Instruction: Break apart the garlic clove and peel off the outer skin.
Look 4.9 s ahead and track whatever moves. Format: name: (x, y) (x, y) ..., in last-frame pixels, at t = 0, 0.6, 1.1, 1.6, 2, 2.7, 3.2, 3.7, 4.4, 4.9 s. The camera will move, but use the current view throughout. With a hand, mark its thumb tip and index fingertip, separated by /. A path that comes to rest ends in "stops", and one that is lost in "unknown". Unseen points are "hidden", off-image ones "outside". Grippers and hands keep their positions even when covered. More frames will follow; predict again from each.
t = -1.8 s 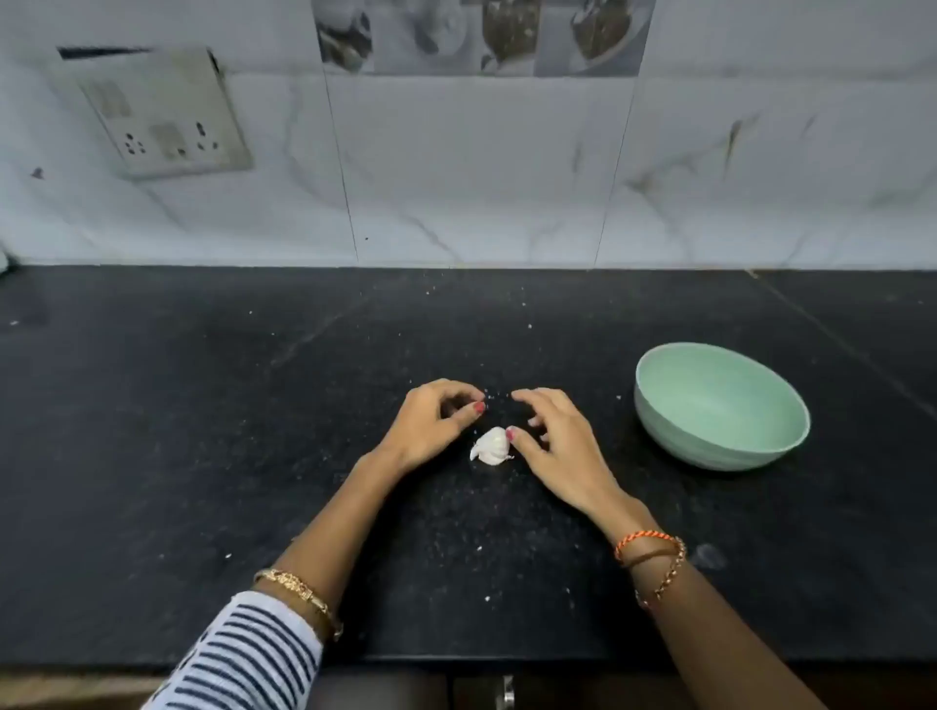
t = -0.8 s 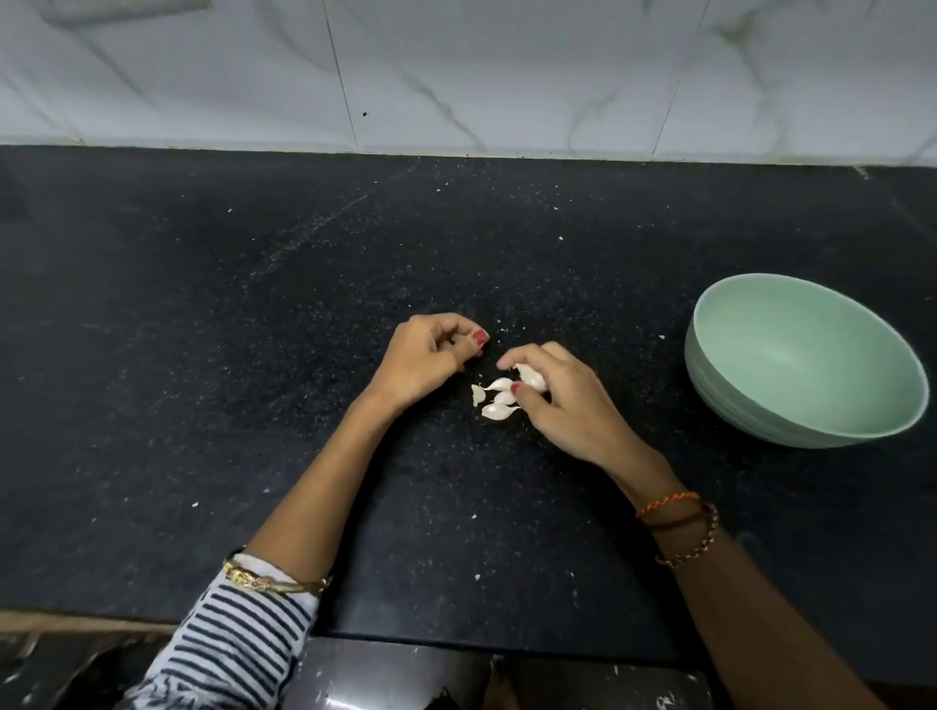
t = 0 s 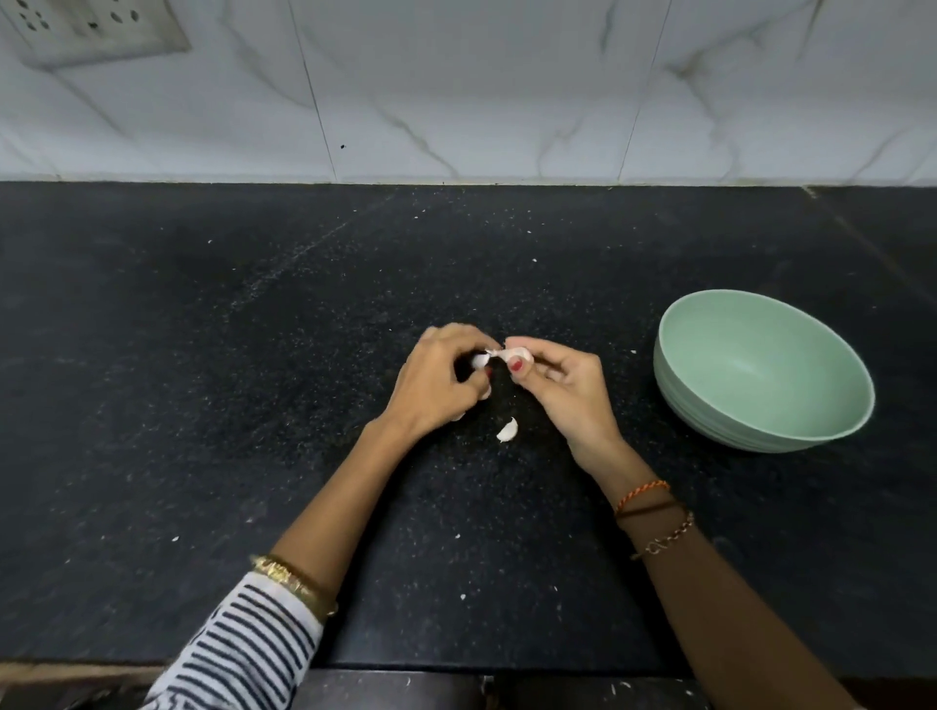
white garlic bulb: (514, 357) (524, 336) (526, 333) (535, 342) (543, 344) (524, 346) (513, 352) (533, 336) (533, 349) (526, 352)
left hand: (488, 366)/(500, 351) (513, 326)/(524, 334) (516, 334)/(528, 332) (534, 335)/(534, 350) (536, 333)/(547, 341) (521, 338)/(520, 345) (490, 313)/(511, 330) (540, 342)/(533, 325) (542, 355)/(536, 339) (515, 334)/(530, 338)
right hand: (507, 363)/(505, 338) (526, 338)/(526, 316) (530, 334)/(518, 325) (551, 328)/(520, 361) (549, 323)/(543, 369) (524, 333)/(508, 342) (509, 348)/(502, 335) (538, 337)/(526, 336) (541, 333)/(524, 336) (535, 333)/(529, 328)

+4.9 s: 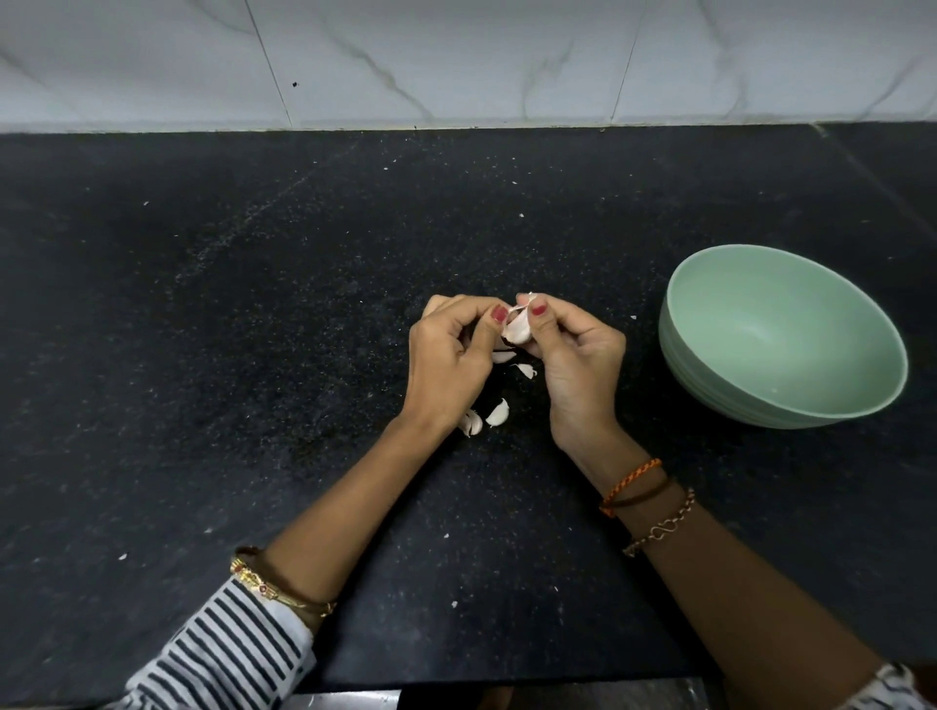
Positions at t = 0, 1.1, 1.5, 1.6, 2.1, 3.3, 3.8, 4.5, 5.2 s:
white garlic bulb: (517, 325) (513, 329) (514, 317) (509, 313) (514, 315) (511, 320) (499, 308) (504, 310) (493, 322)
left hand: (503, 304)/(521, 308) (504, 309)/(518, 318) (519, 312)/(524, 299) (513, 308)/(522, 298) (519, 307)/(524, 300) (519, 315)/(521, 320) (502, 305)/(500, 318) (510, 306)/(508, 321) (498, 305)/(499, 333)
right hand: (527, 302)/(519, 297) (523, 309)/(514, 305) (531, 295)/(517, 290) (522, 303)/(517, 295) (530, 305)/(513, 306) (520, 311)/(516, 311) (508, 314)/(515, 293) (526, 291)/(508, 286) (506, 312)/(509, 314)

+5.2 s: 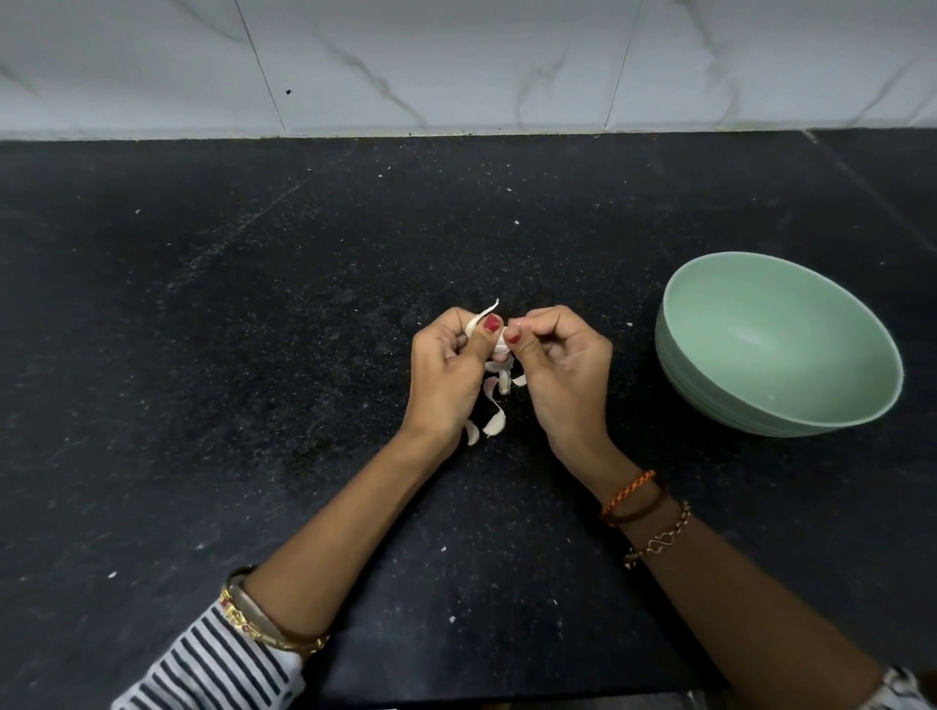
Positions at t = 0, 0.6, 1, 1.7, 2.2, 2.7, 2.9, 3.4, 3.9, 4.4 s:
left hand: (494, 314)/(495, 342) (495, 315)/(499, 314) (499, 316)/(506, 323) (488, 316)/(499, 319) (472, 306)/(476, 312) (484, 310)/(495, 336) (491, 320)/(502, 339) (443, 310)/(469, 297) (403, 305)/(413, 278) (417, 313)/(427, 287)
right hand: (503, 321)/(506, 323) (506, 320)/(505, 344) (513, 320)/(510, 350) (509, 306)/(487, 346) (493, 316)/(483, 331) (503, 319)/(510, 361) (514, 302)/(507, 361) (506, 343)/(503, 356) (497, 356)/(487, 350) (463, 365)/(467, 361)

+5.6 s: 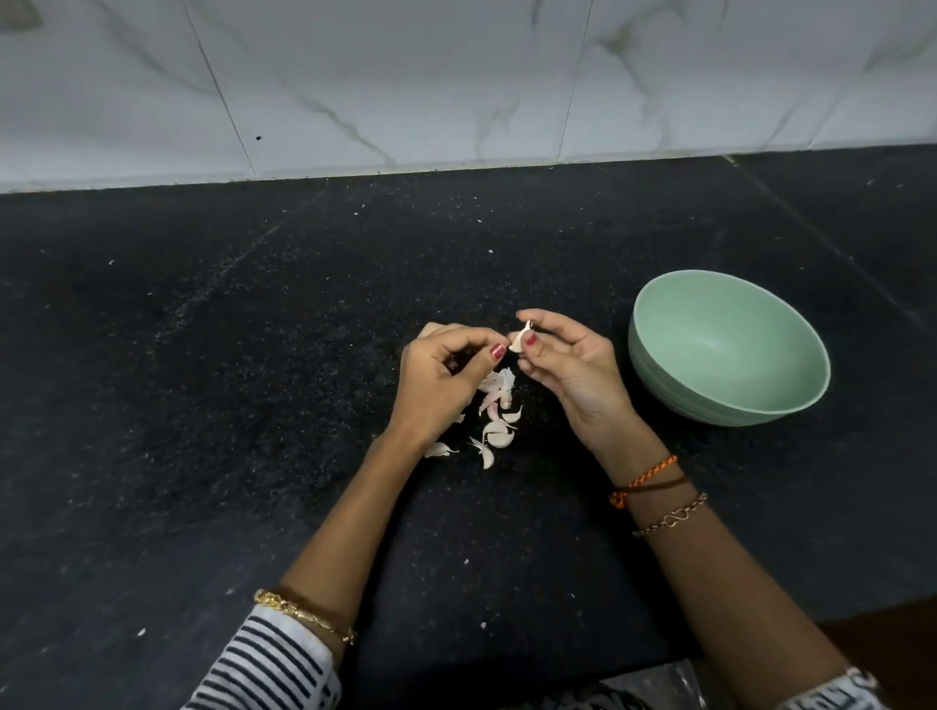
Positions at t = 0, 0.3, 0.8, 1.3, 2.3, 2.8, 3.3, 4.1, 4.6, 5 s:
small white garlic clove: (521, 340) (516, 346) (505, 346) (495, 348) (504, 346) (500, 353) stops
left hand: (501, 344)/(511, 338) (504, 348)/(507, 349) (490, 342)/(502, 342) (490, 339)/(495, 331) (494, 346)/(500, 333) (491, 353)/(499, 339) (488, 352)/(499, 347) (488, 349)/(494, 337) stops
right hand: (514, 340)/(516, 316) (510, 346)/(515, 328) (503, 352)/(507, 336) (495, 357)/(496, 336) (504, 354)/(508, 325) (503, 359)/(504, 336) (503, 357)/(501, 336) (493, 360)/(495, 330) (493, 366)/(495, 331) (497, 361)/(492, 338)

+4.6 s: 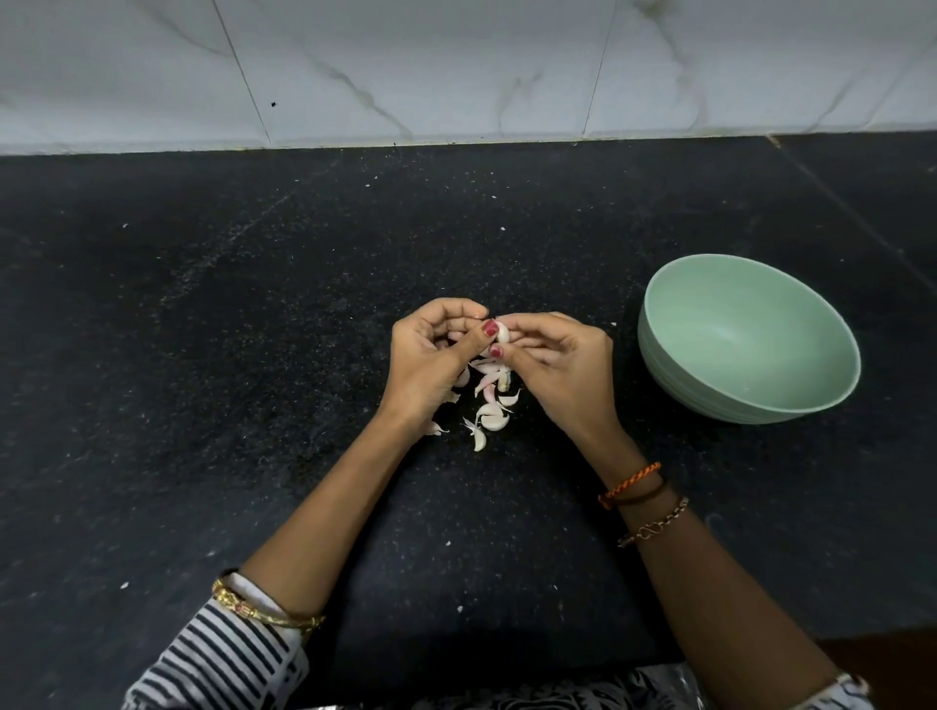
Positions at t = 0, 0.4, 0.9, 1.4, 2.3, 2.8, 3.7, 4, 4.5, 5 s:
left hand: (493, 326)/(489, 315) (492, 330)/(490, 318) (494, 335)/(491, 301) (487, 339)/(495, 326) (486, 330)/(477, 343) (479, 320)/(491, 300) (493, 341)/(500, 336) (487, 328)/(493, 330) (489, 327)/(480, 315) (490, 323)/(476, 307)
right hand: (491, 346)/(494, 309) (495, 341)/(491, 317) (505, 338)/(497, 329) (506, 337)/(492, 333) (491, 341)/(493, 339) (504, 329)/(508, 328) (512, 333)/(500, 329) (509, 324)/(502, 318) (505, 330)/(497, 316) (503, 335)/(500, 323)

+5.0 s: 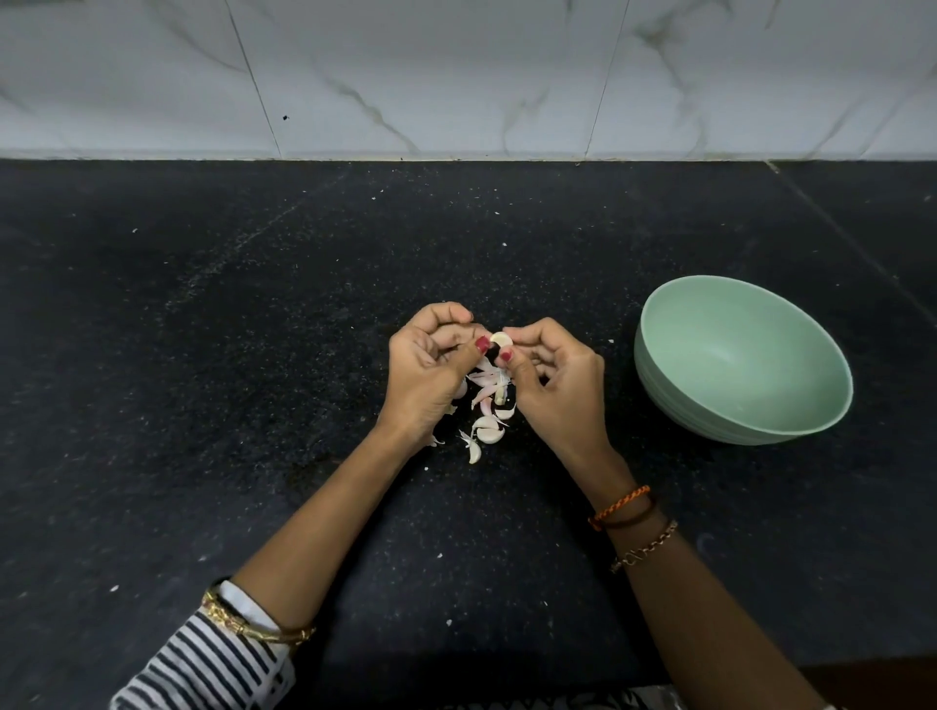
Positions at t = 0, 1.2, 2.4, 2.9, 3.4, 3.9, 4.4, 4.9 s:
small white garlic clove: (501, 341) (500, 341) (488, 342) (502, 327) (496, 333) (487, 345) (480, 340) (507, 318)
left hand: (488, 336)/(474, 320) (487, 345)/(483, 313) (476, 344)/(463, 326) (463, 321)/(473, 321) (486, 336)/(499, 335) (477, 345)/(478, 355) (471, 346)/(456, 356) (474, 339)/(482, 348)
right hand: (501, 349)/(498, 337) (507, 337)/(505, 338) (510, 339)/(499, 340) (506, 334)/(504, 314) (498, 342)/(498, 307) (494, 347)/(492, 323) (499, 339)/(490, 320) (509, 329)/(503, 307)

